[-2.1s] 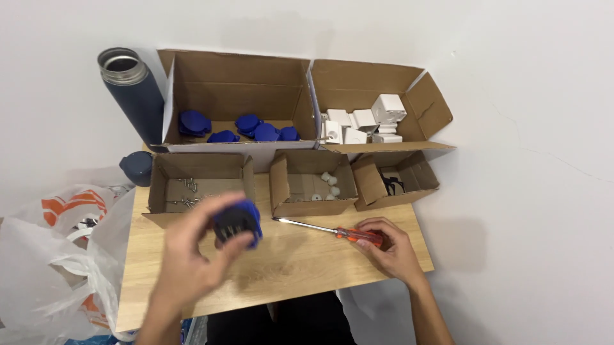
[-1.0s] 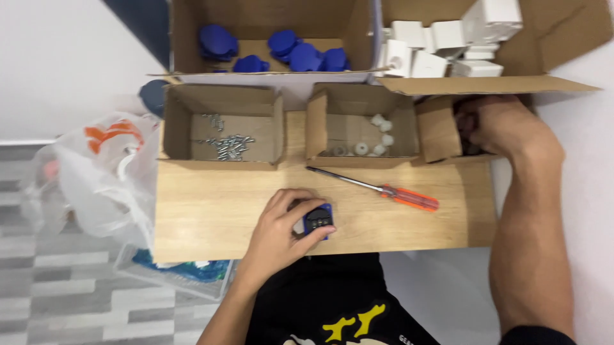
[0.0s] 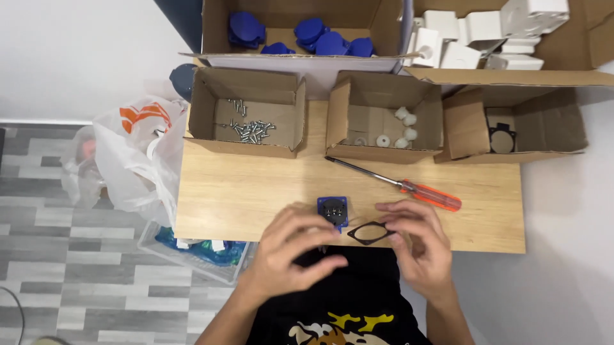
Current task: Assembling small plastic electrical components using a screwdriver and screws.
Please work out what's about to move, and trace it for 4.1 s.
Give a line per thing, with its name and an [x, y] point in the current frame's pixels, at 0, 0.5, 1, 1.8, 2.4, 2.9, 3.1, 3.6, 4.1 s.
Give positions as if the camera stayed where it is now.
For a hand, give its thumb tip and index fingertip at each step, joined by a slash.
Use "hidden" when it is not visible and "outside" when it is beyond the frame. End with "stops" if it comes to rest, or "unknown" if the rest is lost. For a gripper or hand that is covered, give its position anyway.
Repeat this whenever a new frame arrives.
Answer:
black gasket frame: [370, 233] [346, 245] [342, 226] [335, 207] stops
left hand: [348, 263]/[337, 236] [327, 241]/[331, 241] [333, 240]/[330, 234] [332, 220]/[329, 215] [329, 219]/[328, 215] [333, 221]/[329, 215] [331, 221]/[324, 215] [324, 221]/[322, 215] [322, 220]/[324, 216]
right hand: [393, 234]/[387, 227] [363, 251]/[364, 253] [347, 240]/[350, 236] [348, 213]/[345, 213] [347, 214]/[344, 214] [347, 214]/[344, 214] [349, 213]/[344, 215] [352, 214]/[347, 215] [356, 217]/[348, 218]

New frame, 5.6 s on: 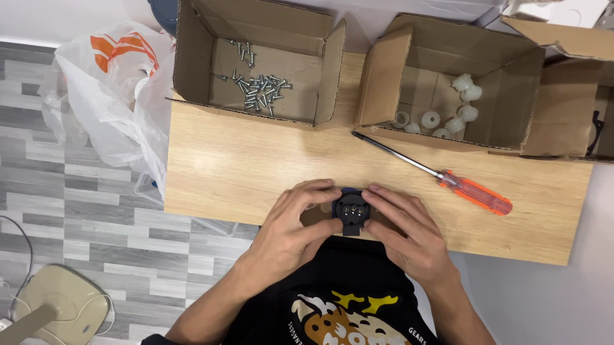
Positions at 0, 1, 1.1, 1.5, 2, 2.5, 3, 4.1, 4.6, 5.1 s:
black gasket frame: [352, 212] [349, 210] [347, 210] [351, 209] [352, 209] [357, 202] [363, 202] [354, 203] stops
left hand: [336, 222]/[343, 228] [342, 232]/[336, 212] [343, 232]/[335, 202] [347, 230]/[339, 187] [346, 228]/[343, 190] [344, 214]/[351, 204] [353, 234]/[353, 204] [335, 197]/[347, 184] [342, 223]/[342, 214] [351, 232]/[343, 226]
right hand: [367, 221]/[364, 228] [363, 228]/[359, 229] [362, 229]/[359, 227] [361, 228]/[357, 227] [375, 218]/[379, 194] [371, 202]/[372, 198] [377, 200]/[390, 197] [375, 220]/[368, 223] [372, 221]/[363, 221] [370, 233]/[364, 224]

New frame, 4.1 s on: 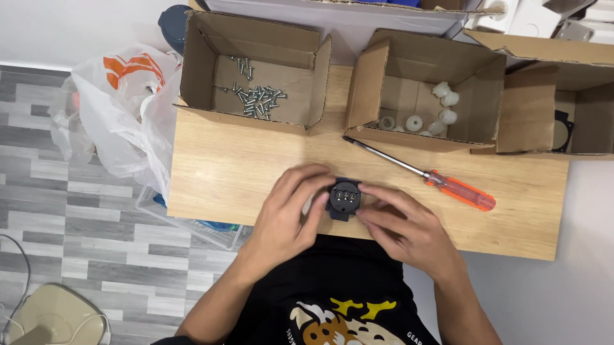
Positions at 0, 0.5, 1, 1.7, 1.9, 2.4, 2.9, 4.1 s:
blue socket with black terminal back: [344, 197] [343, 198] [344, 199] [341, 206] [341, 206] [340, 205] [317, 216] [289, 193]
black gasket frame: [344, 199] [343, 199] [344, 200] [341, 207] [341, 207] [340, 206] [315, 216] [289, 194]
white plastic housing: hidden hidden hidden hidden outside outside [394, 195] [360, 192]
left hand: [326, 193]/[337, 181] [334, 220]/[333, 210] [343, 228]/[335, 222] [351, 234]/[327, 180] [352, 233]/[328, 180] [355, 237]/[332, 177] [325, 232]/[315, 192] [293, 225]/[273, 175]
right hand: [365, 216]/[359, 218] [363, 216]/[353, 217] [360, 227]/[354, 219] outside [476, 16]/outside [609, 11]/outside [410, 221]/[417, 205] [369, 213]/[363, 209]

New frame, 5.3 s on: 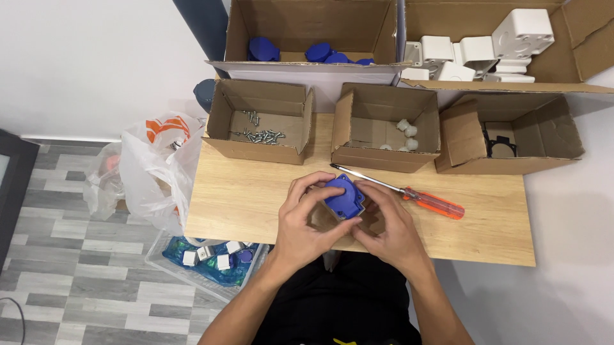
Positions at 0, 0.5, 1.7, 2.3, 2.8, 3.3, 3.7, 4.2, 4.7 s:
blue socket with black terminal back: [343, 196] [345, 198] [344, 199] [343, 200] [342, 202] [338, 204] stops
white plastic housing: [346, 204] [345, 206] [345, 207] [342, 208] [339, 211] [335, 212] [331, 213] [334, 211] [335, 209]
small white threaded plug: hidden hidden hidden hidden hidden hidden [384, 134] [411, 153] [375, 213]
left hand: [362, 218]/[343, 189] [359, 216]/[346, 193] [352, 226]/[350, 196] [352, 226]/[351, 198] [350, 227]/[351, 187] [349, 231]/[346, 188] [341, 234]/[340, 192] [344, 231]/[347, 193] [346, 231]/[343, 189]
right hand: [349, 221]/[358, 187] [351, 223]/[357, 184] [343, 225]/[354, 187] [353, 218]/[344, 203] [382, 134]/[375, 112] [392, 147]/[386, 134] [391, 141]/[381, 134] [407, 159]/[410, 150] [373, 222]/[373, 208]

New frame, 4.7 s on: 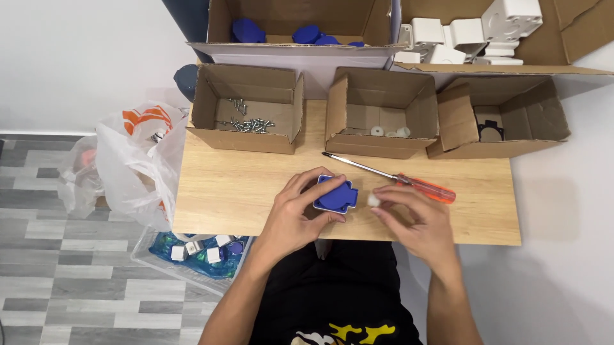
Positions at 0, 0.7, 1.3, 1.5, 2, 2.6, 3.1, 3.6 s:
blue socket with black terminal back: [335, 195] [333, 195] [332, 202] [332, 209] [350, 240] [336, 228] [322, 210] [316, 208]
white plastic housing: [334, 197] [333, 198] [334, 201] [341, 197] [349, 213] [341, 209] [321, 214] [314, 213]
small white threaded plug: [374, 200] [359, 203] [358, 205] [359, 202] hidden hidden hidden hidden
left hand: [346, 220]/[343, 178] [346, 221]/[341, 180] [343, 225]/[340, 189] [341, 223]/[341, 200] [362, 252]/[366, 246] [346, 241]/[335, 220] [335, 230]/[324, 194] [253, 107]/[250, 108]
right hand: [372, 209]/[372, 196] [359, 209]/[356, 203] [355, 211]/[360, 205] [359, 211]/[364, 205] [371, 195]/[356, 223] [369, 217]/[366, 223] [406, 187]/[413, 192] [419, 186]/[433, 183]

